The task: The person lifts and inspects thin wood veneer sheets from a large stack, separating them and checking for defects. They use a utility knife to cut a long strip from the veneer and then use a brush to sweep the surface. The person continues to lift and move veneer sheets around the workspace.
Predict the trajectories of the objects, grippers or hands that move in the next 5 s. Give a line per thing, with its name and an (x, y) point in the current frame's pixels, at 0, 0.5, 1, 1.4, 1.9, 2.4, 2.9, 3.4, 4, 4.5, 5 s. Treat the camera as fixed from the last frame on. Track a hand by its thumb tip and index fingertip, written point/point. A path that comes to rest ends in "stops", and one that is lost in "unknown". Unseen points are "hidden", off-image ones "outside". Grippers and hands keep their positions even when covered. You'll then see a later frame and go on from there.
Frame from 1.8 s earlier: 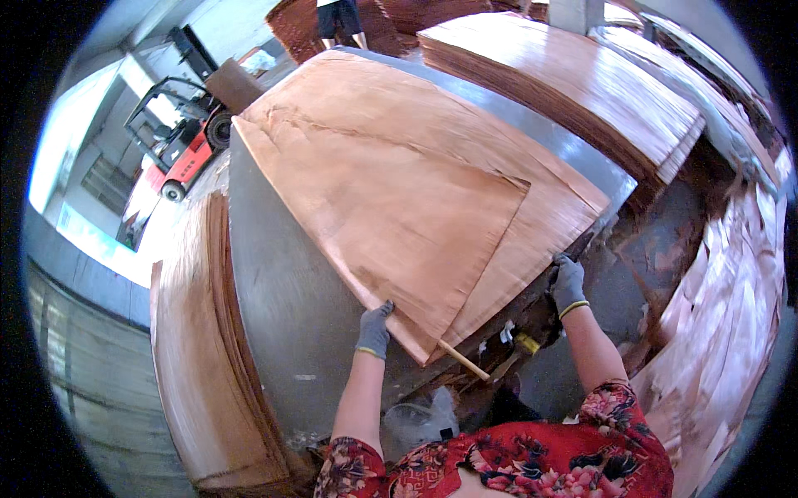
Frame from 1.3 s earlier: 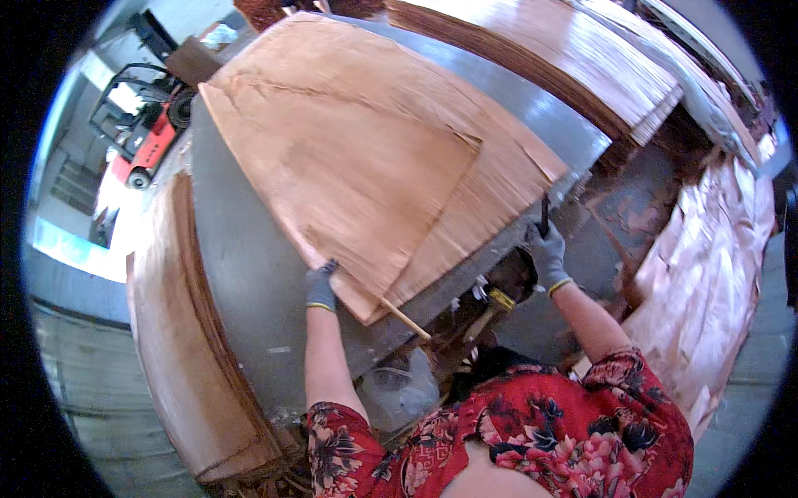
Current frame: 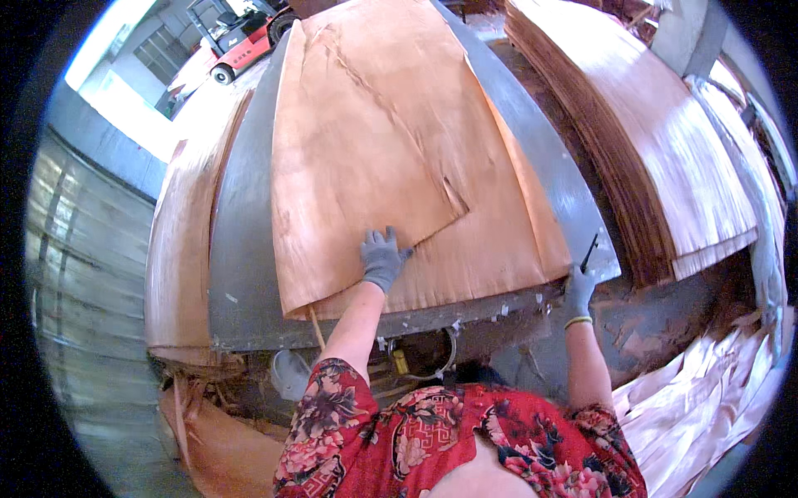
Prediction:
large thin wood veneer sheet: (387, 149) (370, 141) (312, 169) (315, 176) (374, 160) (381, 157) (388, 159) (396, 168) (412, 177) (363, 229) (354, 190)
black utility knife: (589, 254) (595, 251) (600, 250) (621, 260) (625, 258) (630, 257) (620, 249) (614, 246) (612, 244) (621, 240) (628, 241)
left hand: (409, 251)/(388, 229) (300, 218)/(302, 230) (215, 295)/(222, 296) (222, 326)/(227, 326) (273, 325)/(275, 323) (278, 333)/(278, 334) (279, 330)/(279, 331) (280, 330)/(282, 330) (276, 330)/(280, 330) (289, 335)/(293, 336) (287, 332)/(294, 335)
right hand: (576, 265)/(574, 268) (579, 262)/(576, 265) (583, 258)/(581, 256) (612, 256)/(611, 259) (621, 254)/(621, 259) (619, 266)/(619, 270) (614, 265)/(619, 269) (614, 265)/(620, 265) (615, 263)/(620, 262) (612, 252)/(618, 241) (626, 259)/(630, 262)

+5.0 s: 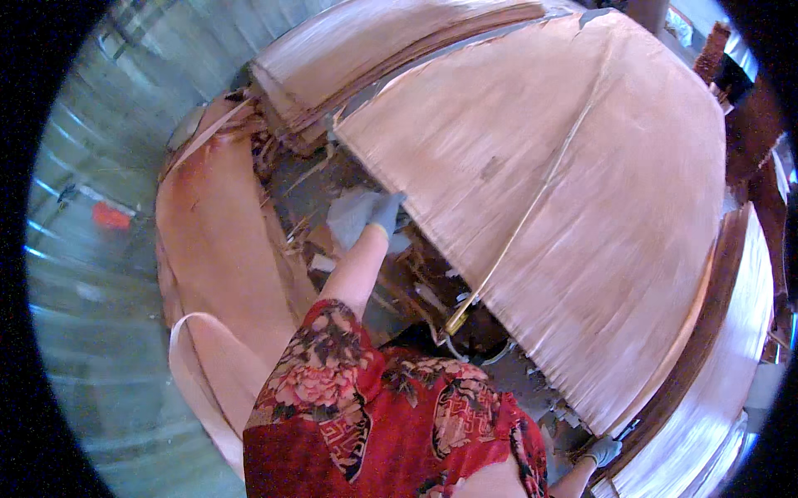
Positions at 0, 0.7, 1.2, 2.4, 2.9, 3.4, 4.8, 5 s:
large thin wood veneer sheet: (580, 187) (587, 181) (587, 185) (556, 218) (546, 210) (563, 188) (583, 190) (582, 184)
left hand: (405, 195)/(406, 204) (400, 193)/(403, 198) (396, 189)/(399, 192) (392, 186)/(398, 191) (415, 222)/(410, 221) (396, 207)/(396, 212) (519, 314)/(539, 288) (517, 313)/(537, 287)
right hand: (612, 439)/(610, 443) (610, 434)/(613, 436) (611, 433)/(612, 435) (617, 431)/(613, 437) (617, 433)/(623, 433) (617, 427)/(614, 433) (613, 438)/(609, 444) (625, 433)/(625, 436)

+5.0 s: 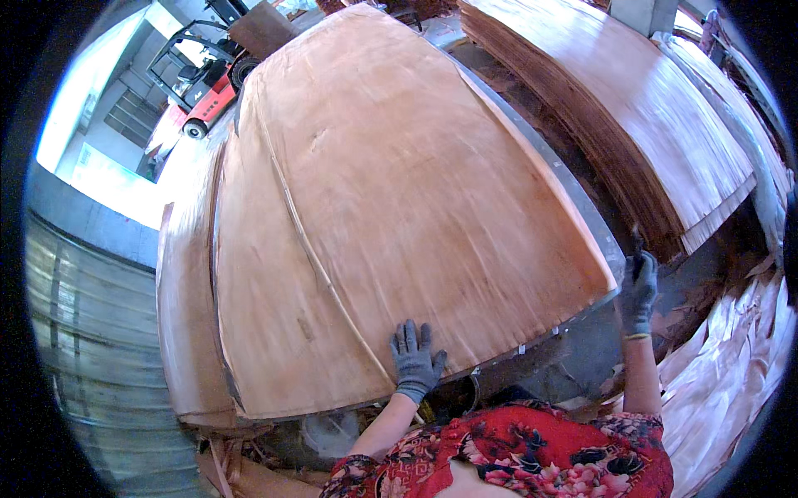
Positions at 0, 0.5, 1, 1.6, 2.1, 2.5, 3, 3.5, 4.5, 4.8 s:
large thin wood veneer sheet: (374, 205) (419, 200) stops
black utility knife: (637, 249) (473, 255) (481, 261) stops
brush with yellow band: (424, 410) (424, 410) (424, 410) (424, 410) (445, 412) (454, 404) (617, 357) (690, 291) (599, 100) (547, 128)
left hand: (443, 353)/(426, 326) (446, 352)/(427, 326) (370, 372)/(369, 350) outside/(332, 494) (358, 489)/(356, 477) (384, 473)/(381, 462) (452, 413)/(435, 399) (547, 272)/(516, 246) (574, 242)/(523, 251) (574, 251)/(521, 264)
right hand: (629, 259)/(633, 259) (491, 261)/(491, 250) (480, 408)/(477, 397) (409, 423)/(414, 396) (447, 410)/(447, 397) (459, 408)/(453, 401) (631, 370)/(619, 361) (693, 308)/(686, 303) (619, 110)/(602, 111) (564, 127)/(543, 124)

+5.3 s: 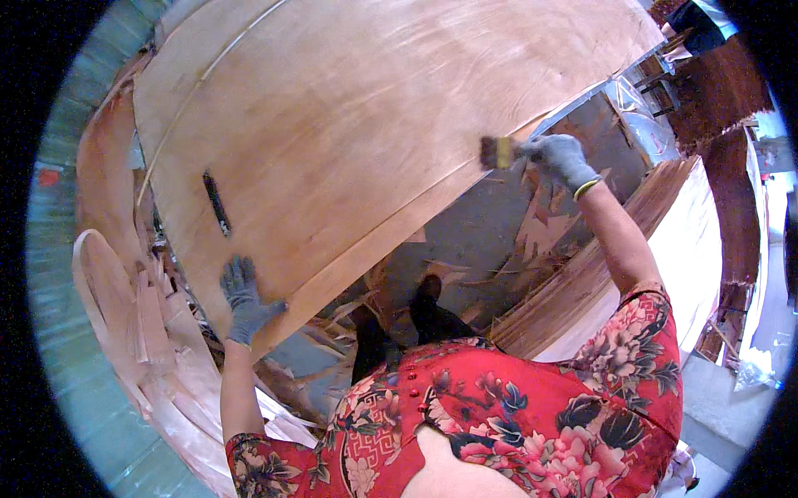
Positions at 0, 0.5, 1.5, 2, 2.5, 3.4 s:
brush with yellow band: (505, 152) (558, 104) (340, 244) (280, 295) (234, 325) (317, 184)
left hand: (282, 306)/(246, 260) (280, 307)/(243, 260) (295, 286)/(256, 242) (271, 318)/(232, 285) (260, 329)/(228, 296) (276, 337)/(239, 295)
right hand: (535, 153)/(525, 150) (565, 100)/(572, 103) (365, 238)/(357, 235) (300, 296)/(300, 294) (262, 325)/(263, 321) (345, 209)/(337, 187)

